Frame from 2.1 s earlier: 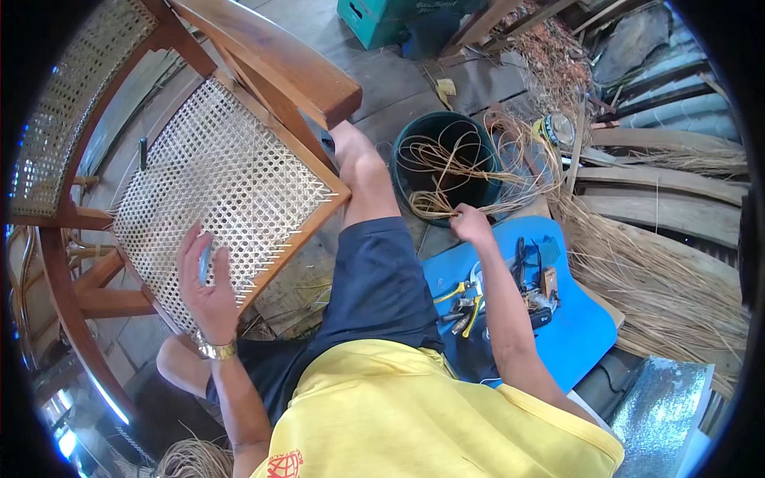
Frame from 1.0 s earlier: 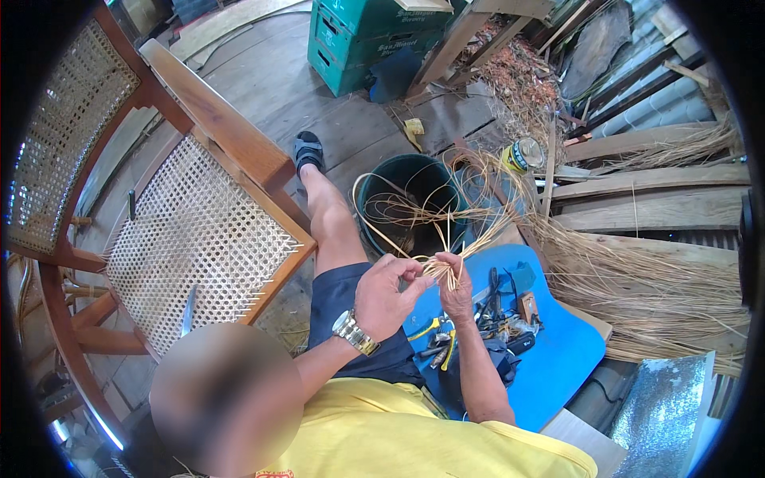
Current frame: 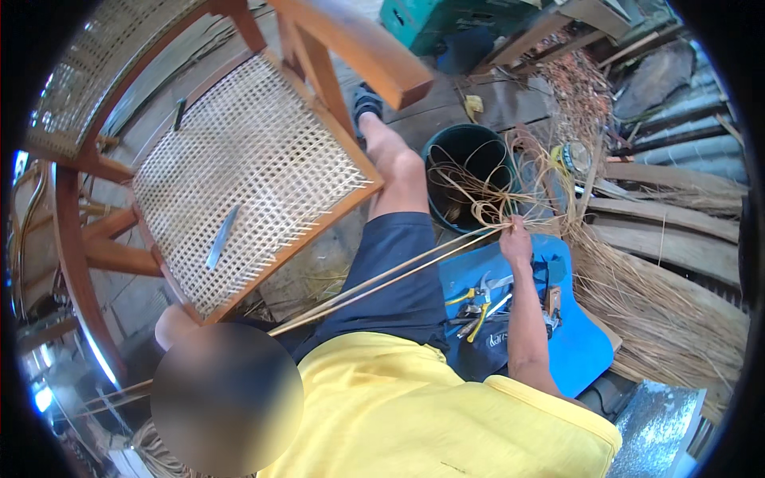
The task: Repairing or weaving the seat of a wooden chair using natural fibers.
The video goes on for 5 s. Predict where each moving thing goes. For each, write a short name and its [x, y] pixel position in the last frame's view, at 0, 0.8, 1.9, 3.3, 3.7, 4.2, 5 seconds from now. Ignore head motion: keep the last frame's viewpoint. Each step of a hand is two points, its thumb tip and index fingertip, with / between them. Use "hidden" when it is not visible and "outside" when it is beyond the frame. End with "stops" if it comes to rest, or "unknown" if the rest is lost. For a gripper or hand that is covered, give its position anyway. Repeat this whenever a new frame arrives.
tangled bundle of rattan strands: [496, 201] [473, 200] [478, 202] stops
long single rattan strand: [371, 287] [310, 327] [393, 282] [186, 350] [223, 340] [280, 287] [186, 329]
white wax stick: hidden hidden hidden [294, 310] [309, 291] [297, 283] [305, 263]
left hand: [67, 414]/[64, 403] [72, 394]/[74, 387] [409, 309]/[406, 308] [230, 276]/[231, 251] [285, 302]/[292, 295] [289, 291]/[284, 298] [172, 364]/[168, 364]
right hand: [506, 224]/[509, 218] [479, 252]/[479, 223] [475, 245]/[477, 241] [307, 327]/[279, 294] [297, 263]/[282, 255] [294, 271]/[285, 263] [449, 165]/[443, 175]

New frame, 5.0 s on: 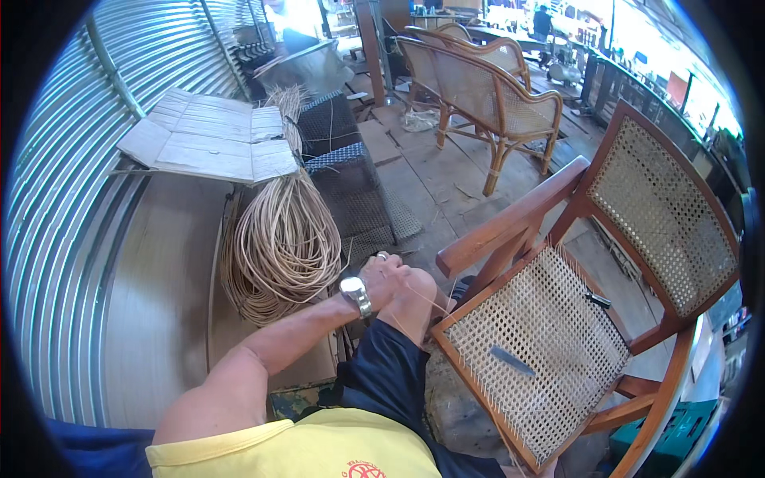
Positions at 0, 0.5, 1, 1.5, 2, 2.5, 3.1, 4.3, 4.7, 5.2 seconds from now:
long single rattan strand: [448, 317] [420, 360] [487, 410] [418, 319] [431, 340] [410, 317] [492, 469] [478, 332] [500, 475] [486, 385]
white wax stick: [501, 435] [506, 435] [499, 447] [492, 459] [485, 470] [481, 459] outside outside [531, 423] outside
left hand: [411, 285]/[409, 279] [504, 426]/[493, 424] [442, 328]/[448, 328] [376, 240]/[368, 244] [508, 442]/[500, 447] [489, 460]/[479, 454] [405, 256]/[393, 251] [559, 354]/[558, 359] [523, 427]/[516, 423] [497, 349]/[503, 359]
right hand: outside [529, 435]/[523, 424] outside outside [491, 473]/[501, 463] [500, 459]/[498, 444] outside outside [526, 433]/[541, 416] outside/[558, 470]

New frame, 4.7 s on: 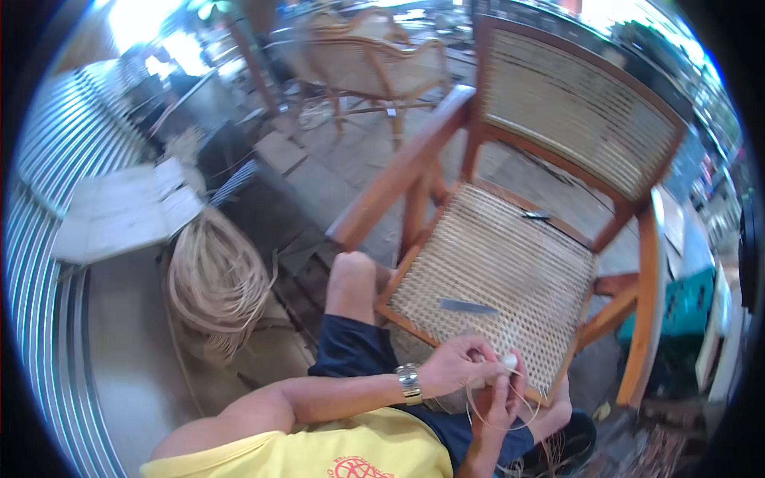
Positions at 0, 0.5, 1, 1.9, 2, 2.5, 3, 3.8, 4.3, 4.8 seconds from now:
long single rattan strand: [496, 427] [444, 342] [379, 270] [391, 270] [428, 311] [486, 370] [421, 358] [477, 394] [501, 379] [490, 352]
white wax stick: [506, 363] [546, 418] [549, 431] [526, 406] [523, 403] [506, 386] [597, 455] [512, 412] outside outside
left hand: [498, 371]/[490, 369] [433, 304]/[444, 311] [344, 288]/[342, 293] [349, 241]/[344, 238] [367, 248]/[358, 246] [465, 366]/[477, 367] [342, 244]/[339, 251] [458, 391]/[447, 391] [332, 270]/[322, 275] [404, 297]/[398, 302]
right hand: [504, 376]/[514, 352] [568, 417]/[564, 397] [560, 424]/[570, 412] [588, 456]/[593, 444] [577, 442]/[582, 434] [539, 382]/[526, 368] [604, 457]/[603, 446] [524, 404]/[508, 394] outside outside

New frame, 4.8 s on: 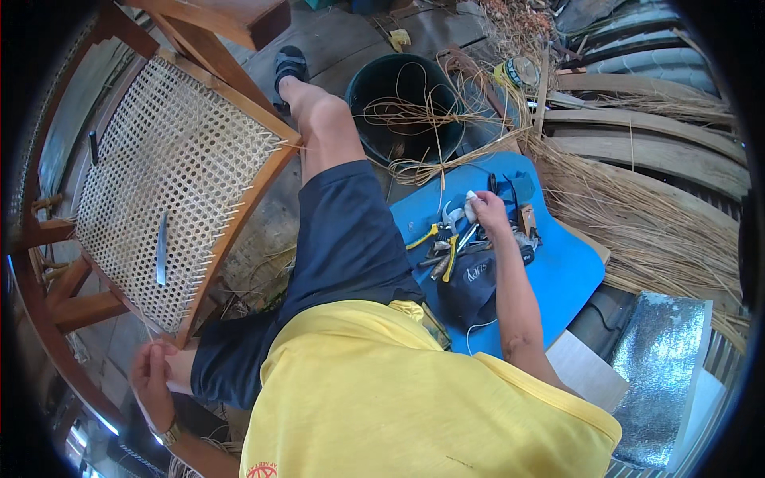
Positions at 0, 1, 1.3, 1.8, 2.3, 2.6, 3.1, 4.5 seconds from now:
long single rattan strand: [221, 215] [75, 327] [76, 329] [71, 327] [67, 326] [85, 337] hidden [80, 295]
blue sponge: [521, 188] [515, 197] [518, 187] [537, 204] [536, 177] [242, 194] [120, 159] [175, 198]
left hand: [152, 349]/[161, 349] [103, 376]/[103, 367] [98, 367]/[100, 355] [74, 393]/[65, 375] unknown
right hand: [470, 197]/[471, 197] [520, 184]/[521, 186] [523, 189]/[533, 190] [555, 191]/[565, 188] [531, 182]/[542, 164] [290, 191]/[268, 131] [147, 148]/[128, 139] [227, 177]/[198, 162]

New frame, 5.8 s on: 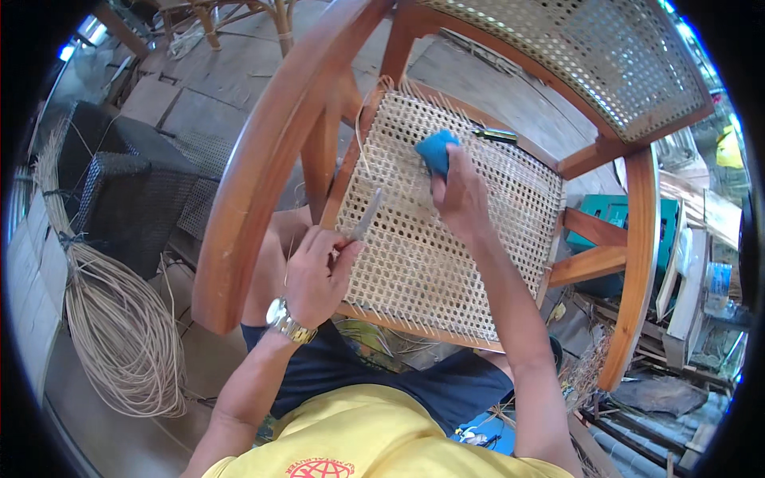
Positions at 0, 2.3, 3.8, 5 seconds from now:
long single rattan strand: [362, 149] [189, 212] [223, 306] [278, 316]
blue sponge: [438, 153] [374, 152] [470, 334] [538, 355]
steel knife blade: [367, 216] [33, 299] [97, 253] [287, 233]
right hand: [446, 168]/[455, 145] [404, 169]/[402, 149] [477, 355]/[492, 341] [526, 371]/[540, 365]

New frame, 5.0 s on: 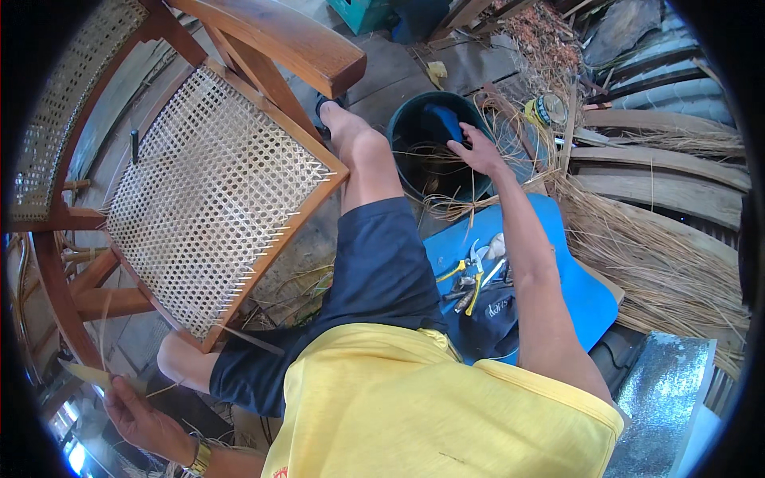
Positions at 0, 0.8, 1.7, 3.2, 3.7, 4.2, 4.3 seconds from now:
long single rattan strand: [155, 392] [268, 335] [352, 256] [318, 298] [324, 282] [336, 264] [335, 265]
steel knife blade: [93, 375] [220, 313] [279, 289] [302, 331] [231, 349] [226, 336] [227, 334]
left hand: [116, 387]/[117, 381] [211, 302]/[214, 297] [288, 296]/[286, 284] [291, 337]/[295, 332] [251, 350]/[256, 353] [247, 336]/[251, 343] [247, 335]/[251, 342]
right hand: [452, 147]/[461, 125] [467, 222]/[452, 203] [502, 102]/[488, 100] [370, 237]/[339, 187] [446, 201]/[447, 195] [459, 185]/[460, 180] [462, 184]/[463, 179]

